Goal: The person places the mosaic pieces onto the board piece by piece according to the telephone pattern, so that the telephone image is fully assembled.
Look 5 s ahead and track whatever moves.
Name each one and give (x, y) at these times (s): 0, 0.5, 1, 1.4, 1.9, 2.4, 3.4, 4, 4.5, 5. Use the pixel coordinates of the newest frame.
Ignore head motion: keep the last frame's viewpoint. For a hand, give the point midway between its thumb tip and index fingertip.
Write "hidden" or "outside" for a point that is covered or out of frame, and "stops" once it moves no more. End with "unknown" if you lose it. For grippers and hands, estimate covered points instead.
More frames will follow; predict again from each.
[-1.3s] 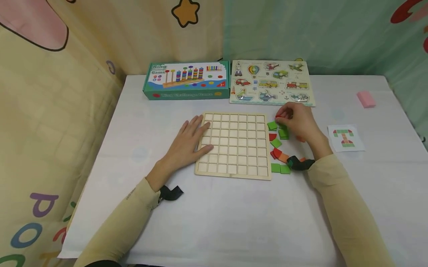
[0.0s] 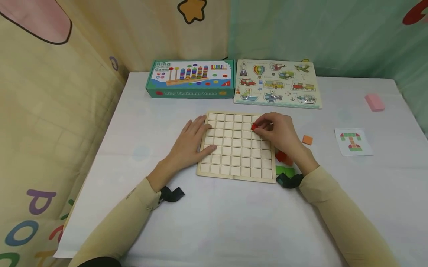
green square tile: (278, 127) (278, 127) (278, 127) (277, 125) (261, 132) (256, 134) stops
green square tile: (289, 128) (289, 128) (289, 128) (289, 128) (289, 128) (289, 128) (289, 128) (288, 128) (288, 125) (260, 122)
right hand: (255, 128) (257, 127) (281, 118) (276, 125) (261, 130) (257, 131) (284, 121) (287, 126) (286, 125) (260, 119)

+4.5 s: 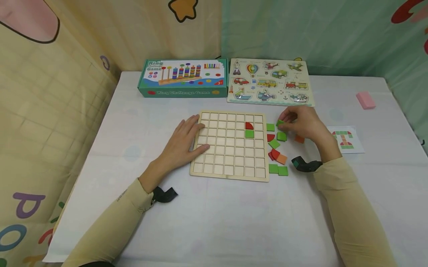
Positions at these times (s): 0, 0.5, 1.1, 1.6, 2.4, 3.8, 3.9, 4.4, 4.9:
green square tile: (281, 124) (252, 121) (240, 125) stops
green square tile: (270, 128) (270, 128) (270, 128) (270, 128) (271, 118) (230, 125) stops
right hand: (279, 124) (252, 118) (238, 120) (264, 113) (271, 116) (250, 116) (259, 114) (280, 133) (279, 133)

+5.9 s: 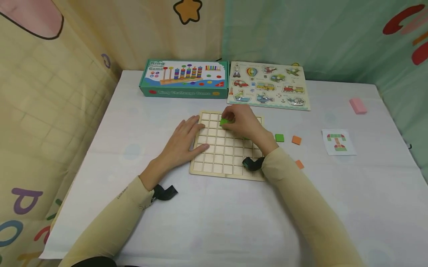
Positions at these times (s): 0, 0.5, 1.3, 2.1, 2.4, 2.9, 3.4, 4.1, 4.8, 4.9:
green square tile: (280, 138) (280, 138) (280, 138) (278, 137) (253, 127) (214, 129) (212, 132) stops
right hand: (221, 123) (218, 129) (269, 131) (278, 137) (253, 129) (213, 130) (212, 131) (233, 129) (267, 139) (267, 140)

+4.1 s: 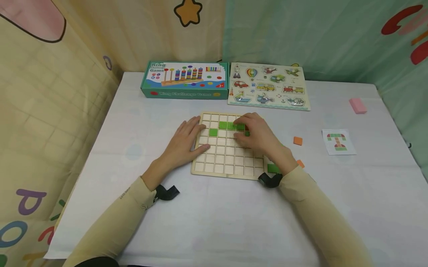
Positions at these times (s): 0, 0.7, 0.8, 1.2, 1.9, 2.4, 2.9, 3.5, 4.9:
red quarter-circle tile: (269, 138) (269, 138) (270, 138) (270, 139) (227, 118) (213, 123) stops
right hand: (233, 129) (268, 139) (268, 140) (268, 139) (225, 118) (210, 124) (224, 126) (229, 134) (256, 147)

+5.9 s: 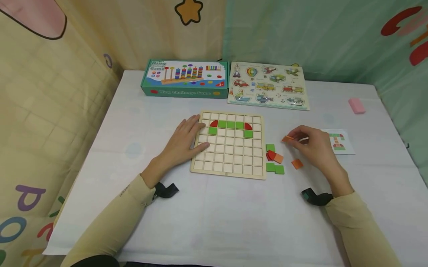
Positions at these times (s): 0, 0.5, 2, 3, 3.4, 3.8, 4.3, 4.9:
orange square tile: (288, 139) (241, 128) (235, 130) stops
green square tile: (270, 148) (270, 148) (270, 148) (270, 146) (250, 153) (246, 156) stops
wooden grid board: (229, 143) (229, 143) (229, 143) (229, 143) (229, 143) (237, 142) stops
right hand: (288, 140) (239, 127) (263, 139) (267, 144) (249, 151) (244, 154) (255, 149) (277, 154)

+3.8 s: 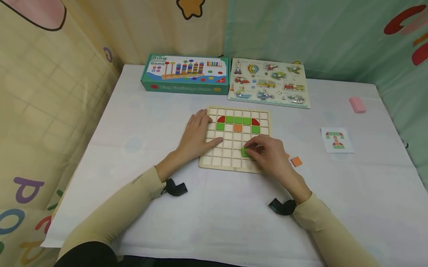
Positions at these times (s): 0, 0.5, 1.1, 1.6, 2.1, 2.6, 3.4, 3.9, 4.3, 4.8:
red quarter-circle tile: hidden hidden (279, 150) (272, 142) (249, 146) stops
red quarter-circle tile: (275, 153) (275, 153) (275, 153) (275, 153) (275, 153) (275, 153) (275, 153) (278, 152) (277, 142) (257, 139)
right hand: (244, 151) (255, 146) (277, 152) (270, 139) (253, 145) (250, 148) (276, 147) (277, 153) (274, 145) (259, 141)

